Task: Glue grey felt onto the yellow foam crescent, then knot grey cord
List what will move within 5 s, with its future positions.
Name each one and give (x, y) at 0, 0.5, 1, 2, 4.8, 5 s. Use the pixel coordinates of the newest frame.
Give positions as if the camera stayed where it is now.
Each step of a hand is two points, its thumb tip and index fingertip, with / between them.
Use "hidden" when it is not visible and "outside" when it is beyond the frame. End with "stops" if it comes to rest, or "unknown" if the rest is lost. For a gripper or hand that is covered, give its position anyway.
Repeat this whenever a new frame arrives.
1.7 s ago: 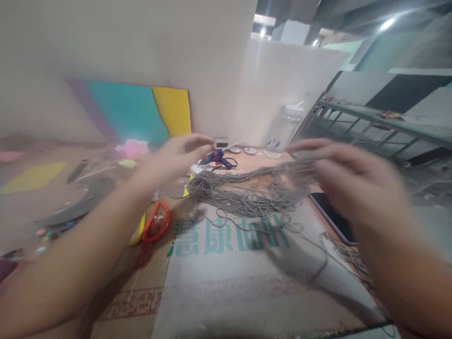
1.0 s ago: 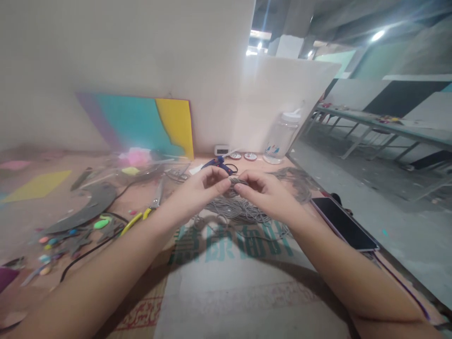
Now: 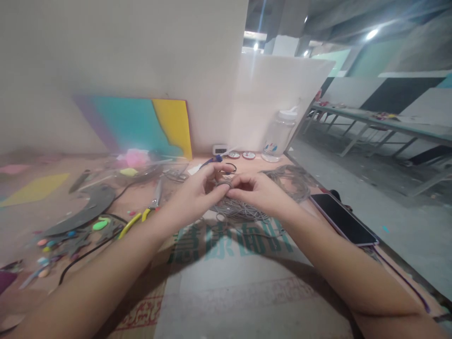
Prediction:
small wound ball of grey cord: (230, 183) (224, 189) (291, 94) (218, 172) (215, 68) (178, 87)
left hand: (229, 186)/(232, 172) (224, 194)/(234, 180) (224, 172)/(226, 184) (186, 150)/(189, 160) (156, 170)/(155, 167) (198, 143)/(204, 142)
right hand: (226, 193)/(229, 195) (230, 186)/(230, 199) (259, 150)/(256, 94) (216, 174)/(224, 178) (219, 63)/(215, 77) (184, 74)/(181, 95)

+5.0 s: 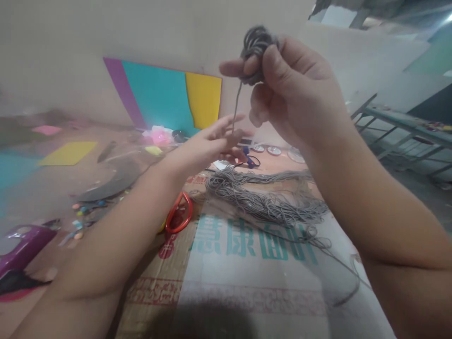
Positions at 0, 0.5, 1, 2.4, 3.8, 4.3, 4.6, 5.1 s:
small wound ball of grey cord: (258, 55) (279, 147) (247, 156) (237, 157) (246, 144) (229, 154) (217, 155) (207, 151)
left hand: (244, 132)/(245, 131) (223, 139)/(220, 150) (231, 147)/(228, 157) (230, 177)/(230, 178) (231, 197)/(234, 187) (234, 161)/(236, 157) (229, 158)/(221, 165) (219, 153)/(216, 158)
right hand: (274, 34)/(259, 66) (289, 132)/(286, 154) (245, 157)/(244, 170) (234, 162)/(236, 163) (245, 151)/(241, 153) (228, 154)/(229, 162) (239, 143)/(239, 150) (253, 188)/(235, 173)

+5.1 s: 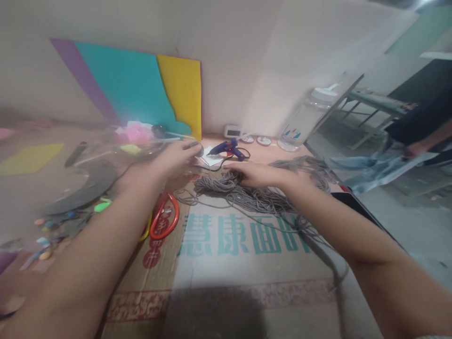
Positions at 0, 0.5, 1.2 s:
small wound ball of grey cord: (191, 146) (207, 154) (191, 142)
left hand: (204, 147)/(202, 153) (211, 155)/(212, 156) (193, 136)/(197, 140)
right hand: (243, 182)/(224, 168) (233, 152)/(237, 161) (247, 181)/(250, 185)

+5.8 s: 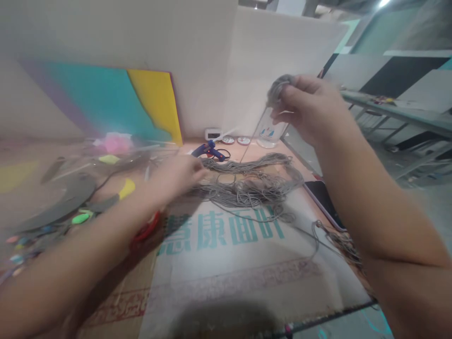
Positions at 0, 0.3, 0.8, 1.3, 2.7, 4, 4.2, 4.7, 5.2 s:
small wound ball of grey cord: (281, 91) (257, 100) (214, 122) (206, 108) (218, 188) (361, 39) (348, 24) (276, 153) (254, 168)
left hand: (208, 172)/(200, 178) (229, 159)/(221, 157) (218, 126)/(218, 115) (207, 115)/(210, 97) (226, 178)/(227, 162) (216, 151)/(220, 144) (273, 165)/(276, 149) (265, 152)/(269, 134) (253, 166)/(250, 167)
right hand: (280, 88)/(280, 93) (250, 98)/(253, 105) (224, 140)/(223, 128) (226, 178)/(227, 182) (220, 188)/(207, 183) (378, 29)/(374, 37) (383, 1)/(365, 23) (274, 153)/(279, 157) (248, 180)/(243, 150)

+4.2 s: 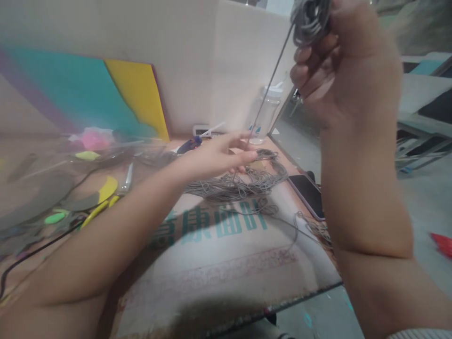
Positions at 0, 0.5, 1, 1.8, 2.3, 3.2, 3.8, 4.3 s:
small wound ball of grey cord: (311, 19) (251, 144) (233, 160) (233, 155) (227, 154) (229, 157) stops
left hand: (252, 157)/(256, 142) (240, 143)/(246, 126) (232, 158)/(230, 160) (227, 161)/(219, 169) (230, 165)/(232, 154) (232, 166)/(222, 168) (227, 150)/(228, 166) (228, 167)/(227, 161)
right hand: outside/(324, 18) (250, 144)/(255, 148) (226, 171)/(222, 142) (228, 165)/(225, 144) (233, 160)/(230, 145) (233, 159)/(231, 145) (235, 160)/(232, 151) (229, 164)/(231, 150)

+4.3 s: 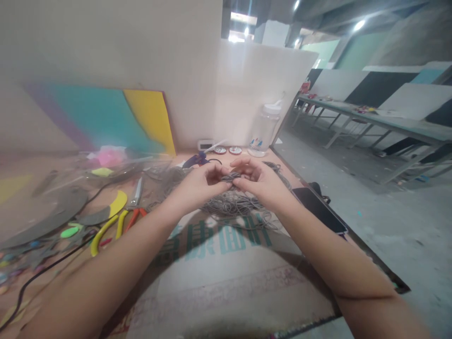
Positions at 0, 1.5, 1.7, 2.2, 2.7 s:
small wound ball of grey cord: (231, 176) (230, 178) (229, 178) (228, 184) (217, 173)
left hand: (230, 184)/(230, 178) (226, 179)/(232, 178) (227, 182)/(231, 182) (226, 185)/(227, 185) (218, 179)/(219, 182)
right hand: (231, 183)/(233, 169) (245, 168)/(235, 164) (239, 178)/(237, 175) (250, 169)/(250, 171) (264, 159)/(259, 161)

